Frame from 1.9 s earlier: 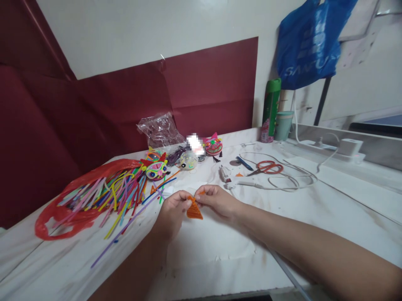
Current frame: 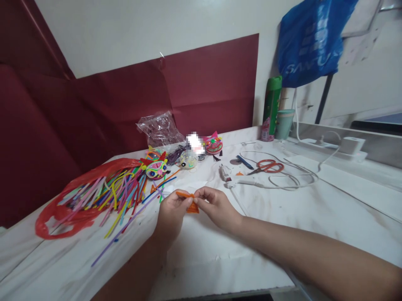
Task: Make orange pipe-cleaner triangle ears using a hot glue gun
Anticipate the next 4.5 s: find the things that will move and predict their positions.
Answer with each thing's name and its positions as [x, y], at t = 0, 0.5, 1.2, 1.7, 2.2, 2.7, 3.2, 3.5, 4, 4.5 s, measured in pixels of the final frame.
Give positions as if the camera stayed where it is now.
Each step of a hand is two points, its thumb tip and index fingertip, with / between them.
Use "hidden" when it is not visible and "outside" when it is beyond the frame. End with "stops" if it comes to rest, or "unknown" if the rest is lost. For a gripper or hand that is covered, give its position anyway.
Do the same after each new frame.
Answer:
solid orange pipe-cleaner triangle: [192, 204] [191, 205] [188, 198] [189, 198] [192, 196] [192, 193] [196, 191] [196, 192] stops
left hand: [191, 199]/[189, 197] [192, 199]/[192, 198] [190, 195]/[186, 193] [190, 194]/[188, 196] [189, 195]/[189, 201] [186, 191]/[188, 195] [191, 199]/[193, 194] [190, 200]/[193, 198] [186, 192]/[188, 197] [188, 194]/[188, 196]
right hand: [195, 200]/[195, 203] [198, 201]/[197, 203] [197, 197]/[196, 197] [191, 203]/[196, 206] [193, 199]/[198, 203] [195, 195]/[200, 192] [200, 195]/[201, 188] [199, 197]/[201, 190] [197, 193]/[201, 189] [192, 199]/[198, 199]

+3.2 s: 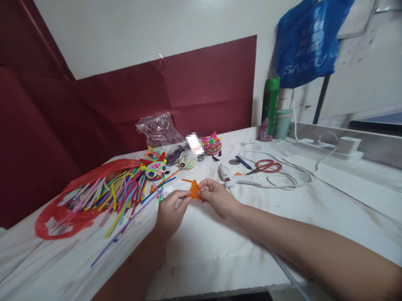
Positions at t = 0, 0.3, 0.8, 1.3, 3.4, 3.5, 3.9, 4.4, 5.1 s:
solid orange pipe-cleaner triangle: [195, 191] [194, 192] [193, 191] [191, 191] [176, 196] [175, 196] [178, 199] [181, 202] [179, 196]
red-handled scissors: [263, 167] [263, 167] [263, 167] [263, 167] [270, 156] [249, 167] [213, 205] [213, 208] [224, 190]
left hand: [189, 199]/[192, 194] [189, 200]/[191, 197] [185, 192]/[186, 197] [187, 194]/[187, 196] [185, 195]/[186, 197] [185, 196]/[185, 198] [187, 204]/[187, 204] [192, 205]/[191, 207] [189, 197]/[189, 198]
right hand: [199, 195]/[200, 188] [198, 197]/[199, 190] [195, 193]/[200, 189] [191, 199]/[196, 199] [266, 160]/[266, 155] [247, 174]/[246, 168] [210, 215]/[205, 200] [206, 217]/[208, 205] [216, 188]/[213, 182]

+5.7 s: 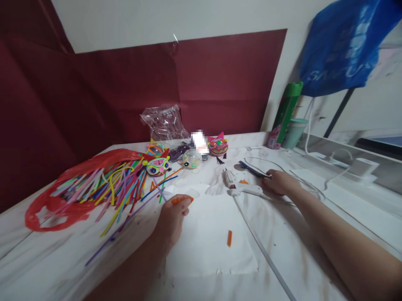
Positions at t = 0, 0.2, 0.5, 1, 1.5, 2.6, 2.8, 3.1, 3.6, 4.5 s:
solid orange pipe-cleaner triangle: [180, 201] [186, 205] [187, 206] [199, 206] [199, 205] [186, 204] stops
red-handled scissors: [263, 175] [268, 183] stops
short orange pipe-cleaner offcut: [229, 238] [229, 238] [229, 238] [229, 238] [229, 238] [229, 238] [229, 238] [229, 236] [211, 171] [211, 176]
white hot glue gun: [236, 186] [236, 186] [236, 186] [236, 186] [236, 186] [236, 186] [236, 186] [236, 186] [236, 186] [238, 175]
left hand: [190, 201]/[189, 201] [188, 199]/[187, 202] [187, 199]/[185, 203] [192, 200]/[195, 208] [196, 203]/[194, 214] [169, 185]/[171, 185] unknown
right hand: [265, 179]/[267, 176] [260, 174]/[260, 171] [205, 195]/[207, 198] [205, 198]/[207, 203] [202, 193]/[208, 203] [233, 211]/[226, 215] [236, 215]/[227, 220] [236, 233]/[231, 238] [217, 172]/[213, 172] [253, 179]/[249, 175]

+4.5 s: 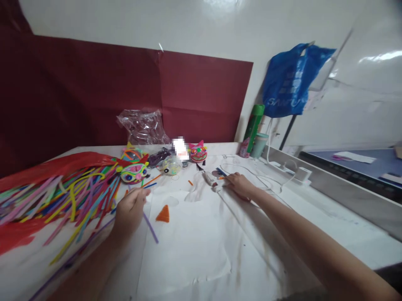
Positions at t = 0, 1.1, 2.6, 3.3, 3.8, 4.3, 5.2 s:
long orange pipe cleaner: [150, 182] [136, 192] [176, 247] [178, 236] [180, 227] [178, 223] [180, 227]
left hand: [145, 193]/[150, 195] [103, 184]/[106, 185] [171, 213]/[171, 222] [180, 228]/[175, 236] [176, 215]/[173, 229] [171, 218]/[168, 224] [179, 223]/[176, 228]
right hand: [229, 186]/[225, 182] [133, 198]/[129, 201] [187, 234]/[184, 240] [186, 224]/[187, 231] [188, 217]/[189, 225] [190, 221]/[188, 226] [180, 224]/[186, 231]

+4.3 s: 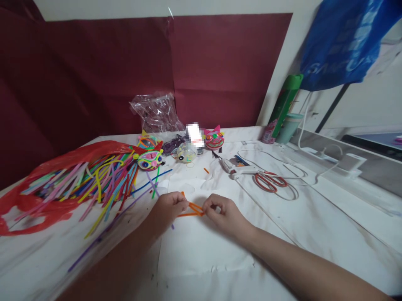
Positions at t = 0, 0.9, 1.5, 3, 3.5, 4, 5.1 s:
long orange pipe cleaner: [195, 211] [198, 216] [202, 207] stops
left hand: [187, 204]/[184, 210] [195, 211]/[192, 214] [201, 221]/[203, 218] [199, 210]/[197, 217] [198, 209]/[197, 213] [203, 215]/[201, 212] [201, 216]/[198, 216]
right hand: [207, 209]/[205, 213] [197, 212]/[204, 219] [203, 203]/[206, 210] [202, 206]/[211, 214] [202, 201]/[208, 211] [204, 201]/[211, 208] [206, 202]/[206, 212]

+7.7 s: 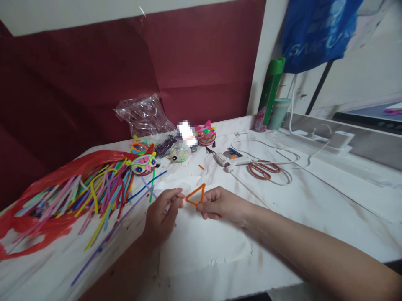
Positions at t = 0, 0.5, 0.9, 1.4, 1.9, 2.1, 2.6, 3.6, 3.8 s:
long orange pipe cleaner: [197, 197] [197, 199] [195, 203] [200, 190] [195, 201] [195, 201] [195, 221] [195, 214] [195, 205]
left hand: [179, 202]/[183, 193] [190, 206]/[189, 199] [197, 214]/[196, 215] [215, 252]/[212, 257] [196, 208]/[193, 210] [197, 208]/[194, 211] [193, 206]/[192, 216] [194, 204]/[193, 212] [190, 200]/[190, 209]
right hand: [196, 209]/[203, 216] [195, 212]/[201, 218] [195, 213]/[201, 220] [195, 197]/[206, 208] [192, 212]/[203, 219] [193, 214]/[203, 220] [202, 226]/[212, 227] [201, 226]/[205, 232] [197, 215]/[204, 220]

